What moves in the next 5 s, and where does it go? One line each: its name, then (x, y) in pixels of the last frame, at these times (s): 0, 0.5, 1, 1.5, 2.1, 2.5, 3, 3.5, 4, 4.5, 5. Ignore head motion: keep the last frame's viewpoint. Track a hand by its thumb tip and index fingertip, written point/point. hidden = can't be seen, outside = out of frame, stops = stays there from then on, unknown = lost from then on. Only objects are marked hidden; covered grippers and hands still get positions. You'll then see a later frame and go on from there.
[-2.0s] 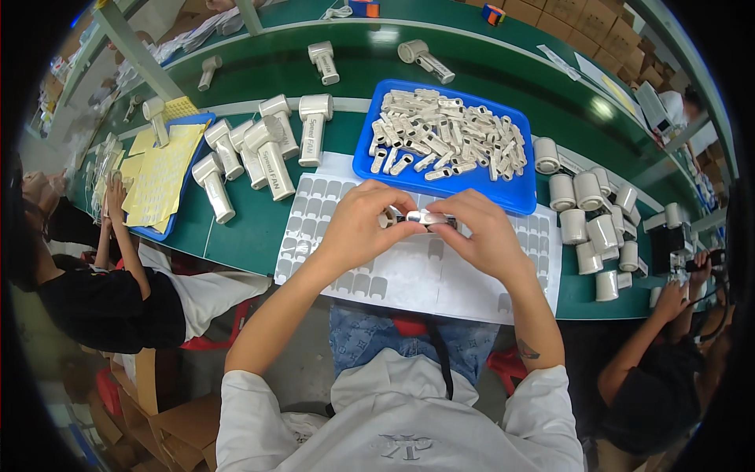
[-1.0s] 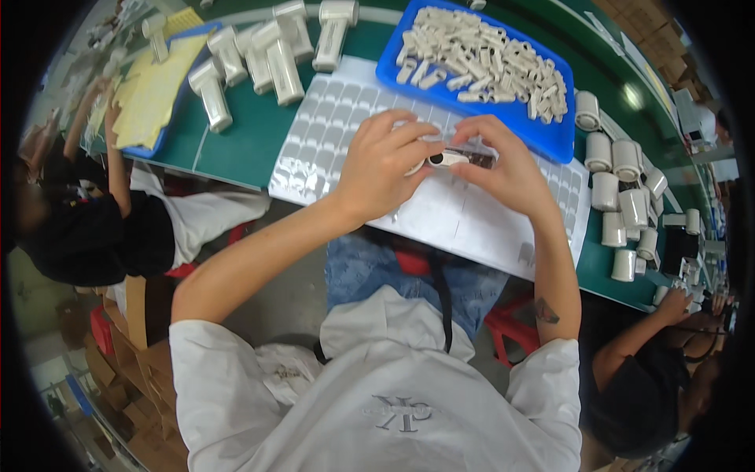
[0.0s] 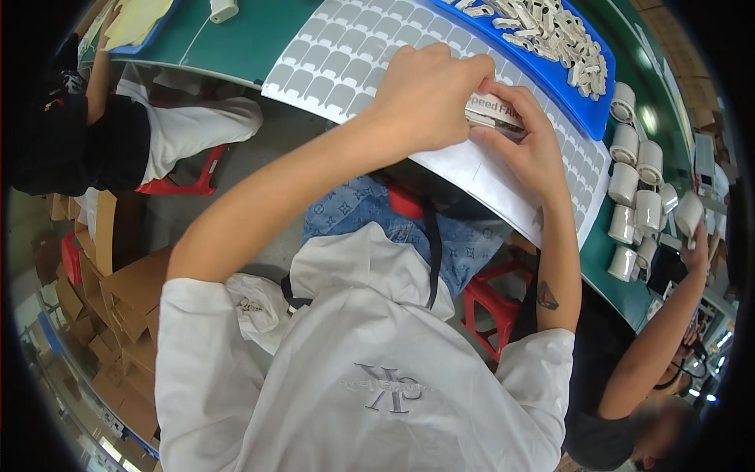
white handheld fan: (481, 110) (483, 110) (481, 104) (490, 48) (425, 27) (406, 13) (393, 30) (495, 45) (522, 98) (510, 127) (510, 130)
gray sticker: hidden hidden hidden hidden hidden hidden hidden hidden (597, 177) (551, 128) (546, 130)
left hand: (467, 116)/(476, 85) (455, 117)/(456, 90) (464, 125)/(461, 85) (506, 77)/(487, 15) (451, 9)/(441, 9) outside (421, 19)/(423, 4) (538, 83)/(511, 32) (548, 143)/(547, 93) (526, 158)/(539, 120) (526, 159)/(538, 121)
right hand: (477, 132)/(485, 87) (477, 133)/(486, 89) (528, 123)/(531, 85) (569, 193)/(571, 170) (578, 193)/(579, 176) (573, 196)/(574, 177) (560, 189)/(563, 173) (576, 203)/(580, 200) (600, 186)/(619, 180) (552, 145)/(594, 106) (546, 145)/(588, 101)

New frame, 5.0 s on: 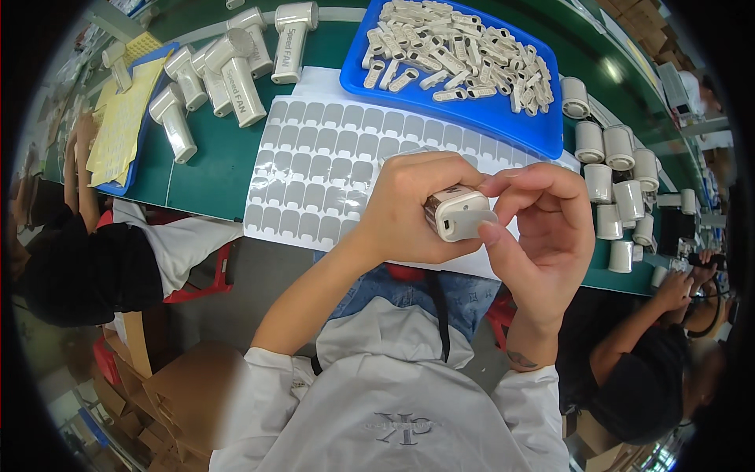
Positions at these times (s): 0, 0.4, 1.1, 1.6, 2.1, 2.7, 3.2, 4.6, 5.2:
white handheld fan: (454, 212) (452, 217) (435, 212) (467, 239) (442, 223) (475, 243) (481, 245) (473, 223) (474, 226)
gray sticker: (474, 223) (517, 299) (531, 216) (539, 233) (560, 241) (544, 240) (542, 241) (493, 237) (491, 239)
left hand: (477, 231)/(477, 196) (482, 228)/(470, 204) (467, 238)/(472, 193) (509, 246)/(500, 197) (492, 217)/(478, 178) (512, 241)/(510, 192) (515, 240)/(516, 191) (487, 240)/(498, 206) (487, 243)/(496, 211)
right hand: (480, 232)/(510, 175) (518, 313)/(585, 258) (533, 227)/(570, 181) (537, 247)/(585, 206) (559, 250)/(611, 216) (543, 249)/(592, 211) (539, 248)/(589, 210) (502, 244)/(538, 183) (498, 247)/(532, 189)

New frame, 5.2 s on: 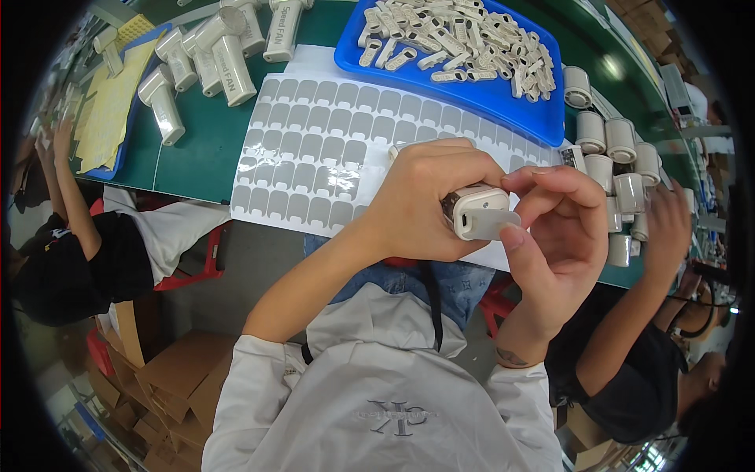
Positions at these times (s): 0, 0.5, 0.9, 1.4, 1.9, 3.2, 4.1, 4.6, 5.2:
white handheld fan: (473, 210) (473, 209) (474, 210) (475, 210) (475, 210) outside outside stops
white handheld fan: (573, 160) (573, 160) (573, 160) (573, 160) (573, 160) (573, 160) (573, 160) (588, 205) (617, 243)
gray sticker: (492, 224) (491, 221) (493, 221) (491, 221) (489, 216) outside hidden hidden hidden
left hand: (486, 229)/(497, 195) (487, 226)/(495, 196) (489, 226)/(495, 195) (488, 226)/(494, 195) (487, 226)/(494, 193) (509, 6)/outside outside (377, 75)/(365, 48) (376, 78)/(355, 55)
right hand: (499, 233)/(538, 172) (497, 232)/(534, 171) (501, 232)/(539, 166) (499, 233)/(535, 170) (496, 227)/(532, 169) (527, 221)/(528, 204) (562, 222)/(577, 202) (565, 186)/(584, 152) (584, 184)/(625, 118)

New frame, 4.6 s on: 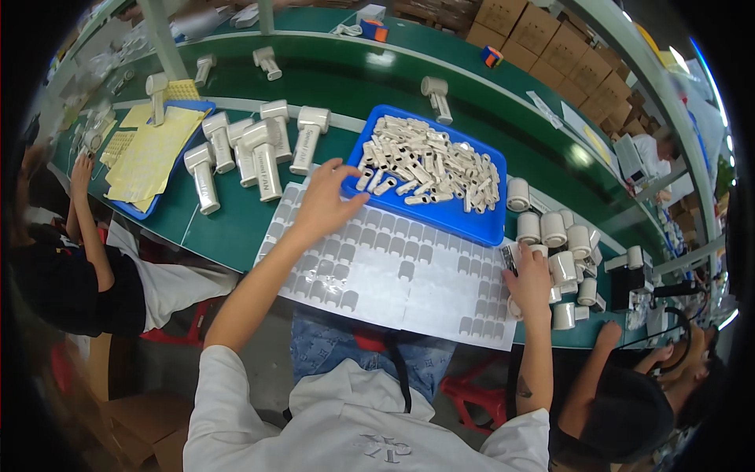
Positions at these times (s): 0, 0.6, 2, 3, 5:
white handheld fan: (514, 281) (491, 283) (393, 254) (394, 254) (404, 274)
small white plastic cover plate: hidden (361, 184) (425, 231) (408, 252) hidden
left hand: (366, 196)/(359, 175) (365, 200)/(352, 181) (396, 269)/(403, 232) (396, 266)/(403, 245) (404, 278)/(394, 253)
right hand: (509, 274)/(524, 244) (507, 266)/(538, 212) (428, 237)/(427, 220) (423, 262)/(414, 246) (407, 278)/(403, 249)

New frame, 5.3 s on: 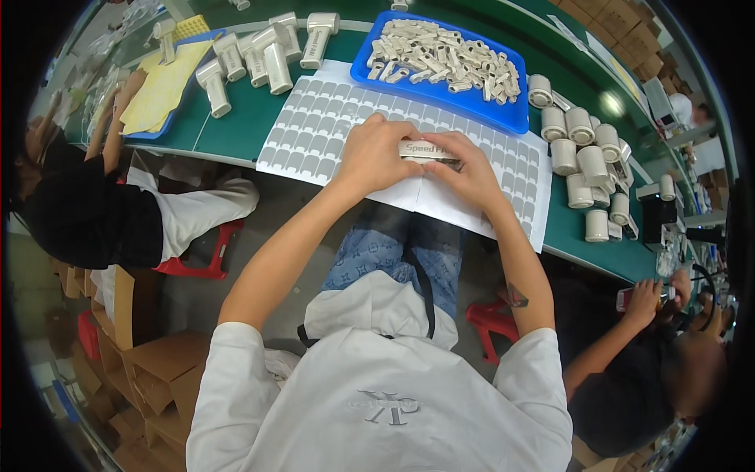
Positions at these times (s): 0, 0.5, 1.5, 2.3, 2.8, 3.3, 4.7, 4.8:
white handheld fan: (419, 151) (379, 93) (402, 114) (431, 134) (433, 142) hidden (423, 112) (412, 74)
gray sticker: hidden hidden hidden (461, 133) (440, 138) (442, 137) (434, 117) (420, 76)
left hand: (419, 170)/(414, 139) (361, 87)/(375, 77) (416, 101)/(413, 96) (441, 157)/(450, 136) (448, 168)/(449, 139) unknown
right hand: (429, 165)/(426, 134) (489, 228)/(490, 207) (486, 231)/(486, 219) (468, 142)/(490, 101) (444, 147)/(464, 105) (444, 148)/(463, 104) (472, 159)/(466, 148) (463, 175)/(457, 166)

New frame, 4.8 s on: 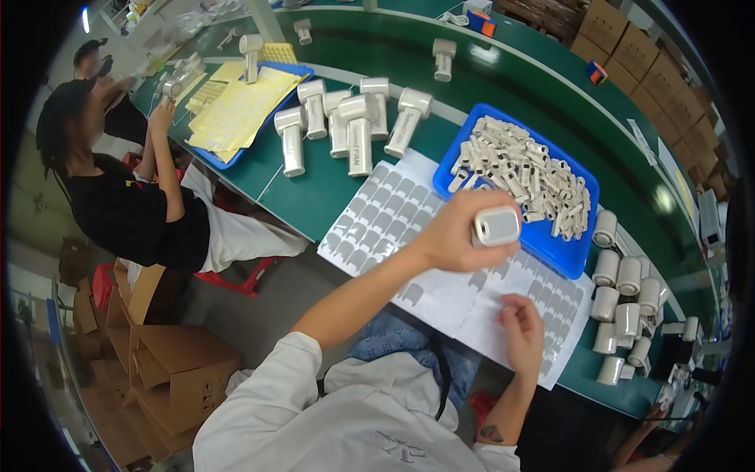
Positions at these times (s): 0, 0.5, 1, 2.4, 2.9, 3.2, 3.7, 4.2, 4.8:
white handheld fan: (494, 227) (525, 81) (527, 99) (511, 84) stops
white handheld fan: hidden hidden hidden (441, 251) (472, 266) (474, 274) (474, 274) (478, 273) (478, 267)
gray sticker: (501, 225) (532, 85) hidden hidden hidden hidden hidden hidden hidden
small white plastic cover plate: hidden hidden hidden hidden (534, 216) (499, 245) (503, 252) (488, 269) (490, 262)
left hand: (510, 250)/(513, 229) (524, 90)/(541, 83) (513, 108)/(536, 103) (419, 203)/(423, 198) (448, 232)/(444, 217) (479, 255)/(490, 226) (488, 263)/(496, 231) (470, 277)/(484, 256) (474, 273)/(486, 255)
right hand: (507, 309)/(506, 298) (487, 326)/(487, 314) (481, 333)/(482, 319) (532, 266)/(531, 250) (536, 223)/(535, 211) (506, 257)/(508, 236) (512, 268)/(515, 248) (495, 282)/(496, 265) (501, 278)/(499, 263)

